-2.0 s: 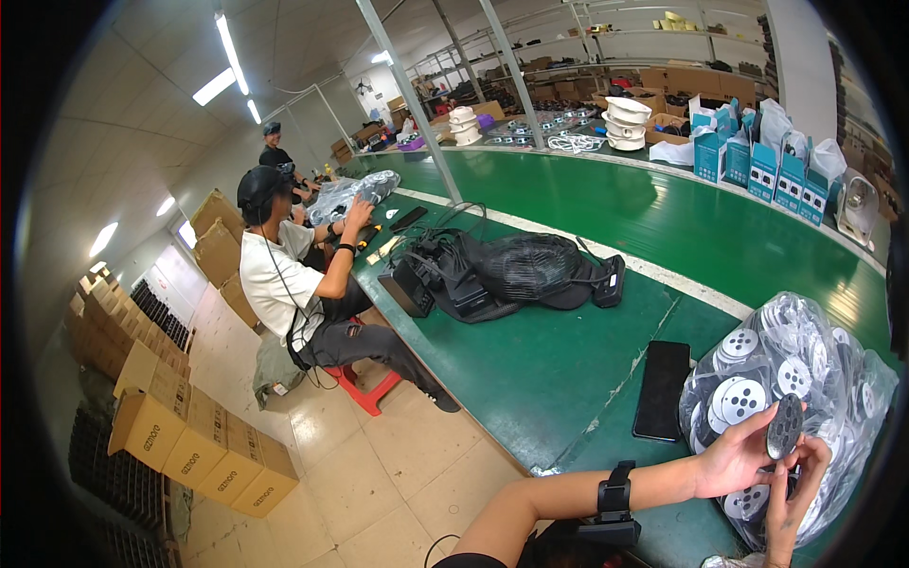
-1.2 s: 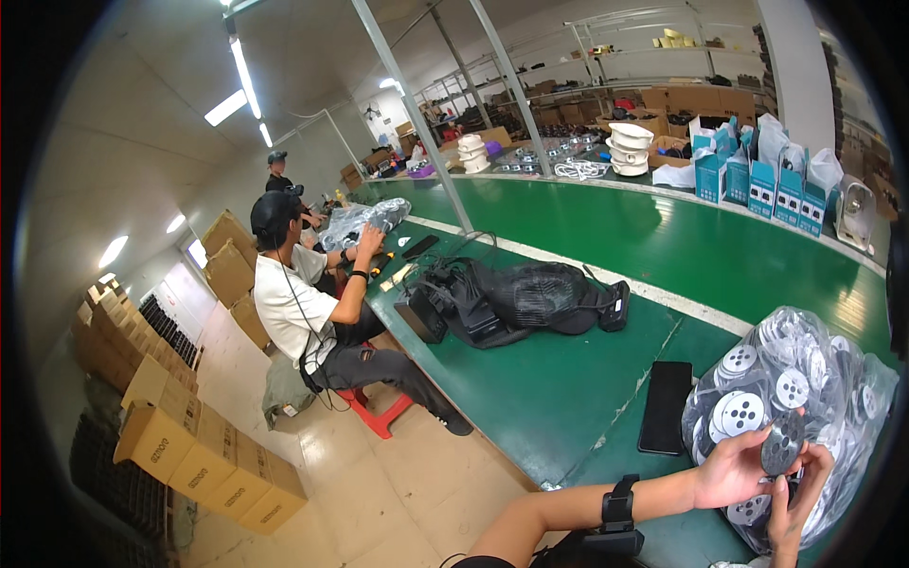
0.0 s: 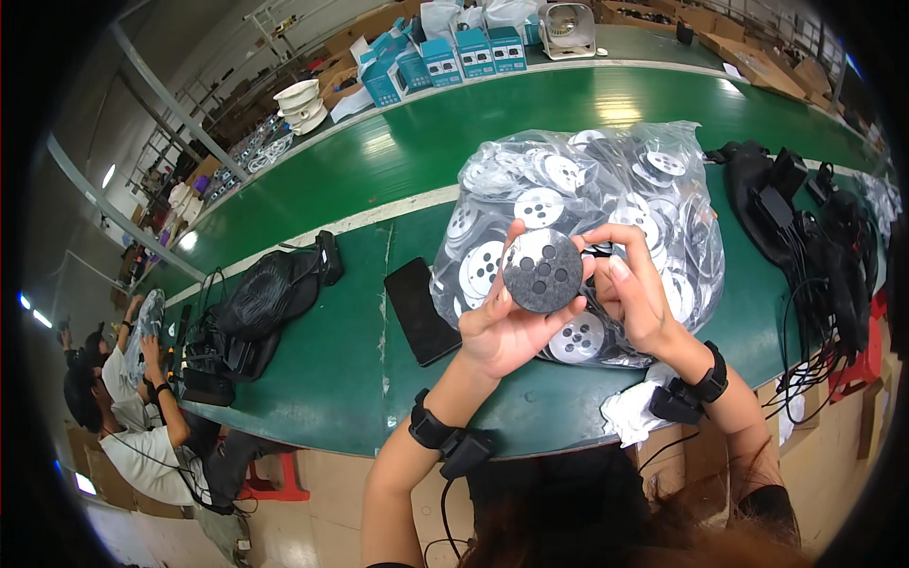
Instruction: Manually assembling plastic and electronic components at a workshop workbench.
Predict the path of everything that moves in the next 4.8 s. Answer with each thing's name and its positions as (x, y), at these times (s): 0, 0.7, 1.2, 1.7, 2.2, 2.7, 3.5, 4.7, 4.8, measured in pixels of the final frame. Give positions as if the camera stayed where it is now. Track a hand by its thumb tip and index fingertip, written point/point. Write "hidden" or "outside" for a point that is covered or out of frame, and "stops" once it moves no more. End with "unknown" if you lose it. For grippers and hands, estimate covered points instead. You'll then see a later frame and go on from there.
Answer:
dark round disc with five holes: (543, 270) (542, 248) (550, 256) (549, 252) (559, 259) stops
left hand: (501, 295)/(518, 216) (499, 252)/(547, 218) (505, 256)/(562, 231) (504, 257)/(554, 226) (515, 263)/(562, 231) (520, 268)/(564, 230) (520, 265)/(573, 241) stops
right hand: (615, 264)/(591, 236) (626, 245)/(607, 228) (632, 235)/(623, 246) (621, 243)/(625, 273) (622, 250)/(620, 276) (620, 254)/(617, 272) stops

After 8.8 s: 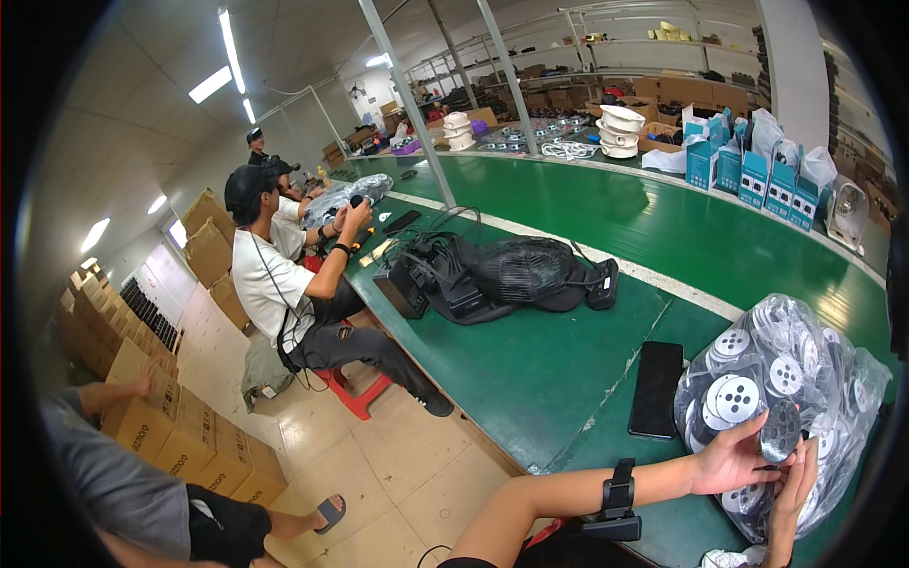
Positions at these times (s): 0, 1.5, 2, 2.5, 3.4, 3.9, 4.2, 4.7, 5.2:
dark round disc with five holes: (780, 432) (794, 413) (794, 414) (789, 427) (783, 440) stops
left hand: (763, 411)/(793, 412) (776, 395)/(798, 403) (775, 391)/(799, 408) (772, 403)/(795, 420) (768, 418)/(800, 412) stops

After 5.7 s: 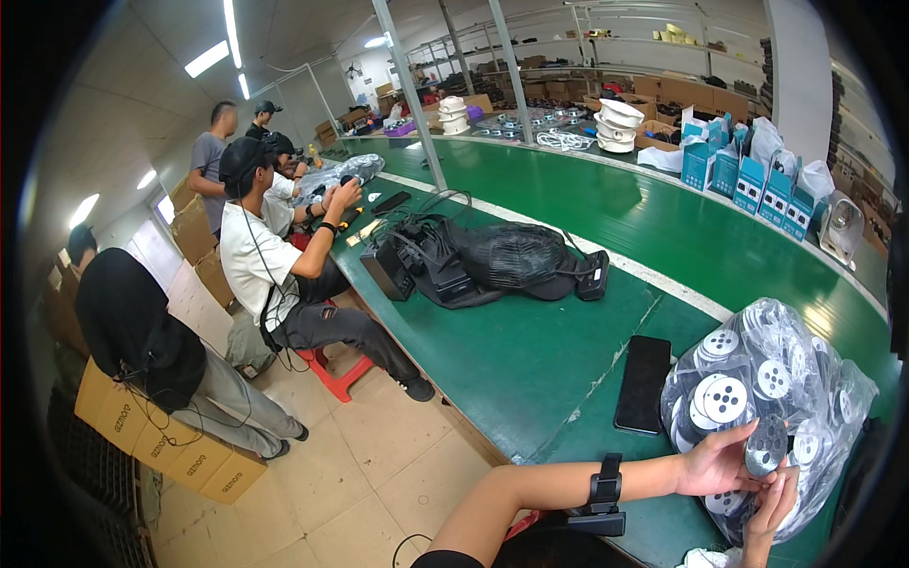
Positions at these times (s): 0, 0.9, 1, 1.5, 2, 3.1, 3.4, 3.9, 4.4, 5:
dark round disc with five holes: (766, 444) (766, 445) (766, 445) (766, 446) (757, 425) (756, 481) (752, 490) (751, 491) (735, 487) (758, 478)
left hand: (754, 417)/(785, 422) (753, 420)/(784, 424) (752, 420)/(784, 424) (752, 419)/(784, 424) (728, 400)/(784, 371) (725, 457)/(787, 450) (733, 468)/(784, 461) (720, 476)/(776, 472) (754, 439)/(767, 469) (760, 439)/(785, 452)
right hand: (783, 476)/(771, 482) (783, 477)/(771, 486) (783, 477)/(771, 486) (780, 477)/(768, 485) (765, 482)/(755, 486) (762, 481)/(754, 482) stops

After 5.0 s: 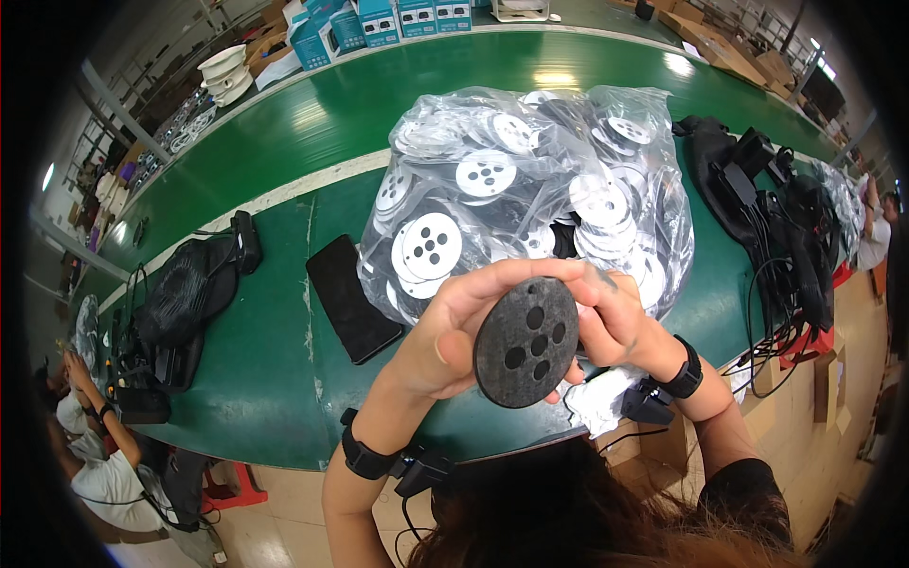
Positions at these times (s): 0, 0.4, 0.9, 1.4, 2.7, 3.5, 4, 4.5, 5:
dark round disc with five holes: (528, 342) (525, 338) (514, 362) (506, 350) (488, 275) (467, 271) (483, 284) stops
left hand: (430, 339)/(565, 252) (433, 310)/(562, 257) (385, 368)/(551, 261) (390, 364)/(534, 254) (397, 291)/(462, 190) (410, 286)/(451, 201) (444, 289)/(482, 219) (435, 295)/(487, 214) (438, 298)/(492, 218)
right hand: (563, 301)/(556, 298) (563, 303)/(557, 300) (565, 302)/(559, 303) (570, 299)/(563, 309) (521, 390)/(507, 369) (567, 388)/(566, 366) (541, 286)/(528, 248) (554, 302)/(556, 282) (560, 310)/(560, 289)

